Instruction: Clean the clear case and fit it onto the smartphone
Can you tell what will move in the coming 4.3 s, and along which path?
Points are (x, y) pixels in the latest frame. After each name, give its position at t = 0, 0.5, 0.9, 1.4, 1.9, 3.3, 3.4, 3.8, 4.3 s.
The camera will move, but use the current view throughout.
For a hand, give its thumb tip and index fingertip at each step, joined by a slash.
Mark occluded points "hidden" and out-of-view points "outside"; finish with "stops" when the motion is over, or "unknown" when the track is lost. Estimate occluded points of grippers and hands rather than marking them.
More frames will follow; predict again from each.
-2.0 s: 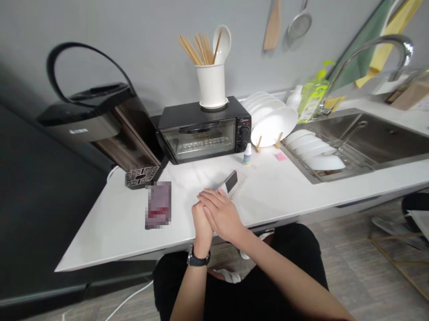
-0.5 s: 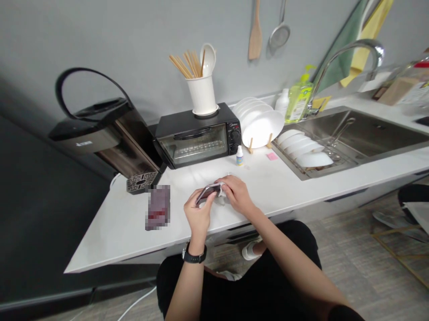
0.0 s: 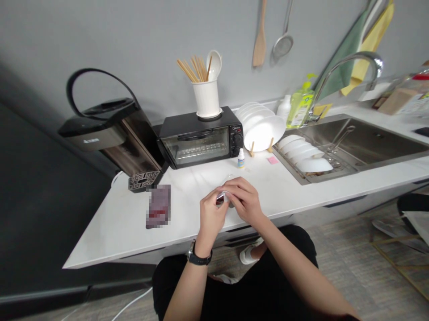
white cleaning wipe: (226, 195) (236, 188) (227, 186) (228, 186) (222, 195) (223, 197) (221, 196) (220, 199) (229, 191)
left hand: (232, 194)/(231, 200) (231, 186)/(229, 182) (230, 193)/(231, 197) (230, 193)/(230, 199) (227, 196)/(228, 205) (222, 200)/(228, 208) (222, 199)/(227, 206) (226, 197)/(231, 203) (227, 197)/(232, 199)
right hand: (227, 190)/(213, 186) (231, 172)/(228, 169) (228, 185)/(218, 181) (232, 183)/(220, 178) (222, 191)/(212, 190) (227, 194)/(213, 184) (227, 194)/(214, 185) (229, 193)/(217, 186) (232, 193)/(218, 185)

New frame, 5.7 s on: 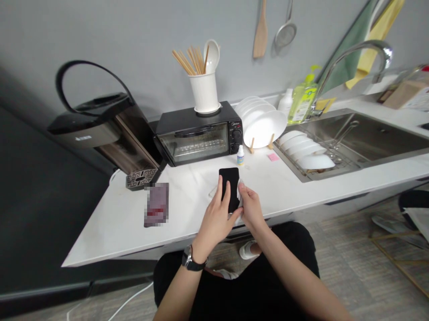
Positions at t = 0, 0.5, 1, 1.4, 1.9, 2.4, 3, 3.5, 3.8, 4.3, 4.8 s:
lilac smartphone: (229, 188) (219, 188) (224, 191) (223, 195) (223, 195) (227, 189) (228, 186) (224, 193) (227, 187) (224, 192) (227, 190)
white cleaning wipe: (241, 192) (225, 200) (237, 176) (232, 184) (236, 190) (214, 201) (215, 196) (239, 190) (216, 196) (239, 187) (215, 200)
left hand: (239, 209)/(232, 179) (221, 197)/(226, 188) (224, 202)/(211, 184) (222, 205)/(215, 194) (223, 206)/(215, 194) (212, 208)/(216, 198) (213, 206)/(214, 195) (222, 207)/(214, 195) (213, 206)/(214, 195) (222, 206)/(214, 195) (210, 207)/(213, 196)
right hand: (238, 185)/(226, 188) (228, 197)/(223, 181) (237, 179)/(235, 171) (229, 187)/(224, 180) (232, 197)/(228, 184) (210, 219)/(204, 201) (210, 205)/(212, 189) (229, 193)/(232, 179) (210, 205)/(211, 189) (230, 195)/(233, 181) (210, 219)/(206, 202)

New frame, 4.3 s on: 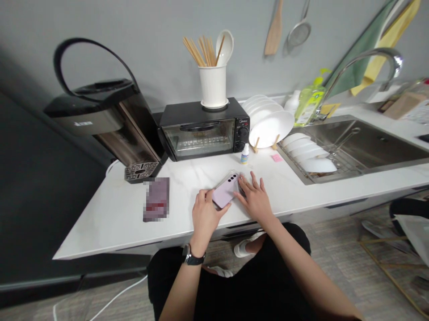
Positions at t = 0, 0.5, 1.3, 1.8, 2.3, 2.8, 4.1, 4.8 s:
white cleaning wipe: (242, 185) (218, 197) (218, 195) (229, 182) (223, 203) (216, 195) (235, 181) (237, 185)
left hand: (224, 204)/(217, 192) (212, 204)/(216, 194) (212, 203)/(215, 194) (223, 204)/(216, 193) (215, 205)/(215, 194) (212, 203)/(216, 195) (223, 204)/(217, 191) (223, 204)/(216, 192)
right hand: (233, 193)/(236, 179) (213, 217)/(208, 199) (209, 217)/(209, 197) (226, 188)/(232, 175) (219, 217)/(218, 196) (206, 208)/(212, 188) (229, 191)/(235, 176) (231, 193)/(234, 177)

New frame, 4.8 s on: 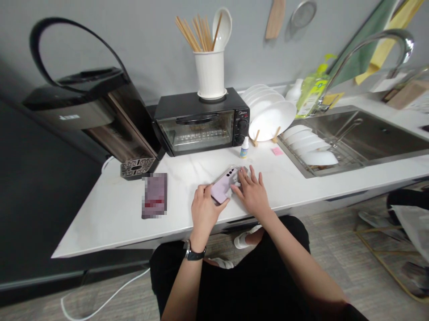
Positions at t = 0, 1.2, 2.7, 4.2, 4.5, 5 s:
white cleaning wipe: (237, 179) (237, 183) (227, 179) (217, 188) (227, 192) (220, 197)
left hand: (223, 199)/(215, 187) (221, 199)/(217, 186) (224, 202)/(220, 185) (213, 201)/(215, 182) (219, 203)/(216, 185) (215, 203)/(216, 186)
right hand: (230, 187)/(234, 172) (236, 192)/(231, 178) (231, 176)/(227, 171) (213, 201)/(214, 184) (229, 198)/(226, 183) (215, 211)/(214, 192)

